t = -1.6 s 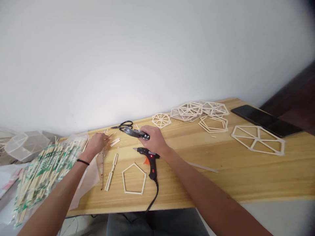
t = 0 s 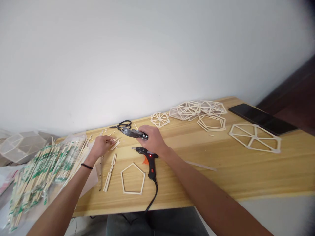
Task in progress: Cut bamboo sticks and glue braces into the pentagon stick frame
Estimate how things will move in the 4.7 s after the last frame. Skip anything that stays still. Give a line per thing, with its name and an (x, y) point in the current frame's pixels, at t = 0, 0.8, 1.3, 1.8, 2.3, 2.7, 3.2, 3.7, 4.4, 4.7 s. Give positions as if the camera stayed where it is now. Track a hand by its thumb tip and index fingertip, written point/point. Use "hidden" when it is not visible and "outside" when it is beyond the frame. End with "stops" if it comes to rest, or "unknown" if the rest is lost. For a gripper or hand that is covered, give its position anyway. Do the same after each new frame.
black metal cutting pliers: (137, 134) (141, 128) (145, 128) (142, 140) (141, 143) (141, 144) (141, 143) (140, 135) (135, 142) (135, 142)
bunch of short bamboo sticks: (111, 140) (129, 139) (129, 141) (124, 144) (125, 147) (125, 151) (127, 151) (126, 139) (128, 138) (129, 148)
left hand: (116, 141)/(115, 145) (135, 141)/(136, 143) (133, 140)/(135, 143) (129, 146)/(131, 150) (128, 147)/(133, 151) (128, 148)/(131, 153) (127, 150)/(128, 153) (130, 140)/(131, 142) (132, 146)/(133, 141) (134, 145)/(137, 142)
right hand: (137, 136)/(140, 137) (131, 137)/(132, 135) (133, 134)/(134, 134) (140, 139)/(135, 137) (140, 140)/(134, 138) (143, 140)/(138, 141) (141, 142)/(142, 143) (133, 140)/(133, 135) (134, 147)/(128, 138) (130, 150)/(127, 140)

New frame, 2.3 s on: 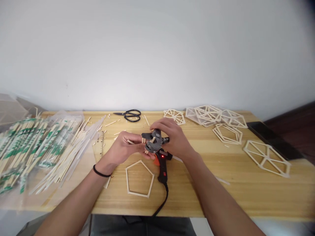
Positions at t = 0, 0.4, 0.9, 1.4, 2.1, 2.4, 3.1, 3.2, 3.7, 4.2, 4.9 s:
black metal cutting pliers: (157, 140) (156, 141) (157, 141) (158, 131) (147, 138) (148, 138) (149, 137) (149, 138) (165, 126) (164, 127) (145, 140)
bunch of short bamboo sticks: (145, 144) (146, 150) (149, 151) (141, 132) (140, 131) (141, 143) (143, 142) (143, 143) (153, 129) (150, 130) hidden
left hand: (153, 146)/(152, 150) (153, 148)/(151, 152) (152, 151)/(148, 153) (149, 136)/(147, 138) (146, 142)/(147, 136) (150, 142)/(151, 137) (147, 141)/(148, 142) (147, 141)/(149, 142) (140, 130)/(140, 125) (139, 124)/(136, 124) (149, 147)/(145, 140)
right hand: (155, 136)/(150, 132) (159, 137)/(154, 137) (157, 139)/(160, 141) (148, 135)/(149, 129) (145, 143)/(140, 131) (141, 145)/(139, 132) (141, 148)/(139, 133) (141, 148)/(138, 133) (148, 136)/(149, 127) (146, 138)/(148, 128) (140, 146)/(139, 134)

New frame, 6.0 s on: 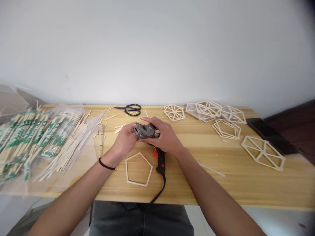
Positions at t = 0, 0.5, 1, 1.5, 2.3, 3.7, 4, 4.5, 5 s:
black metal cutting pliers: (148, 131) (150, 129) (168, 117) (162, 123) (160, 121) (236, 157) (217, 146) (223, 151) (236, 160)
bunch of short bamboo sticks: hidden (139, 129) (141, 131) (141, 132) (141, 131) hidden hidden (135, 140) (135, 145)
right hand: (138, 139)/(138, 119) (139, 138)/(141, 118) (155, 121)/(150, 115) (150, 128)/(145, 126) (150, 127)/(144, 123) (233, 158)/(237, 154) (211, 146)/(219, 143) (211, 146)/(217, 139) (164, 146)/(160, 146)

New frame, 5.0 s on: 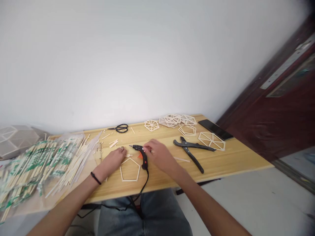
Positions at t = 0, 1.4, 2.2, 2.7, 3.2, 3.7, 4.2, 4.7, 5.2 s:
bunch of short bamboo sticks: (128, 155) (122, 150) (112, 179) (118, 179) (154, 127) hidden hidden hidden hidden
left hand: (121, 155)/(125, 158) (123, 149)/(125, 154) (115, 183)/(118, 184) (121, 180)/(124, 182) (94, 172)/(99, 175) (96, 175)/(100, 179) (98, 175)/(101, 180) (103, 168)/(105, 171) (117, 152)/(120, 153)
right hand: (145, 148)/(143, 150) (125, 149)/(123, 151) (112, 180)/(110, 178) (117, 180)/(113, 183) (153, 127)/(152, 128) (154, 129)/(152, 133) (150, 131)/(149, 132) (157, 132)/(156, 134) (144, 155)/(148, 151)

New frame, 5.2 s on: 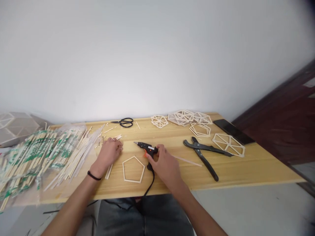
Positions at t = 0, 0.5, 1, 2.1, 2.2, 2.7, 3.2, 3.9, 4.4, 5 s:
black hot glue gun: (150, 150) (153, 147) (169, 150) (155, 177) (154, 177) (153, 183) (157, 183) (151, 176) (149, 177) (147, 176)
pentagon stick frame: (133, 170) (134, 170) (128, 162) (130, 169) (128, 169) (129, 170) (131, 163) (134, 168) (137, 171) (137, 171)
left hand: (120, 147)/(123, 148) (129, 172)/(132, 170) (121, 171)/(123, 174) (118, 174)/(120, 172) (119, 173)/(121, 171) (122, 174)/(128, 169) (126, 174)/(126, 167) (129, 176)/(131, 179) stops
right hand: (149, 153)/(154, 149) (153, 152)/(161, 150) (162, 155)/(164, 159) (151, 184)/(153, 188) (151, 184)/(151, 186) (151, 188)/(155, 193) (153, 187)/(155, 190) (150, 180)/(154, 184) (150, 182)/(158, 187) (152, 182)/(158, 188)

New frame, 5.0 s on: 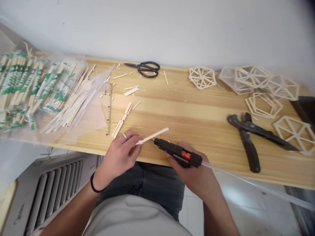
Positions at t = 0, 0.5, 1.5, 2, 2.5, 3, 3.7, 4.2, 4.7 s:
black hot glue gun: (180, 154) (180, 154) (196, 139) (191, 130) stops
pentagon stick frame: (152, 136) (151, 135) (145, 135) (150, 143) (149, 143) (147, 149) (140, 162) (137, 163) (156, 148)
short bamboo stick: (137, 106) (137, 106) (137, 106) (137, 106) (138, 109) (168, 108) (173, 121) (162, 134) (165, 142)
left hand: (140, 142)/(145, 144) (141, 141)/(145, 144) (135, 140)/(131, 149) (136, 145)/(130, 155) (135, 145)/(135, 151) (136, 145)/(138, 150) (136, 144)/(138, 150) (136, 144)/(138, 150) (145, 142)/(138, 153)
right hand: (169, 152)/(176, 160) (170, 153)/(176, 160) (182, 137)/(185, 150) (166, 116)/(167, 118) (142, 110)/(141, 113) (162, 105)/(164, 110) (165, 123)/(160, 130) (155, 139)/(154, 132) (157, 142)/(150, 145)

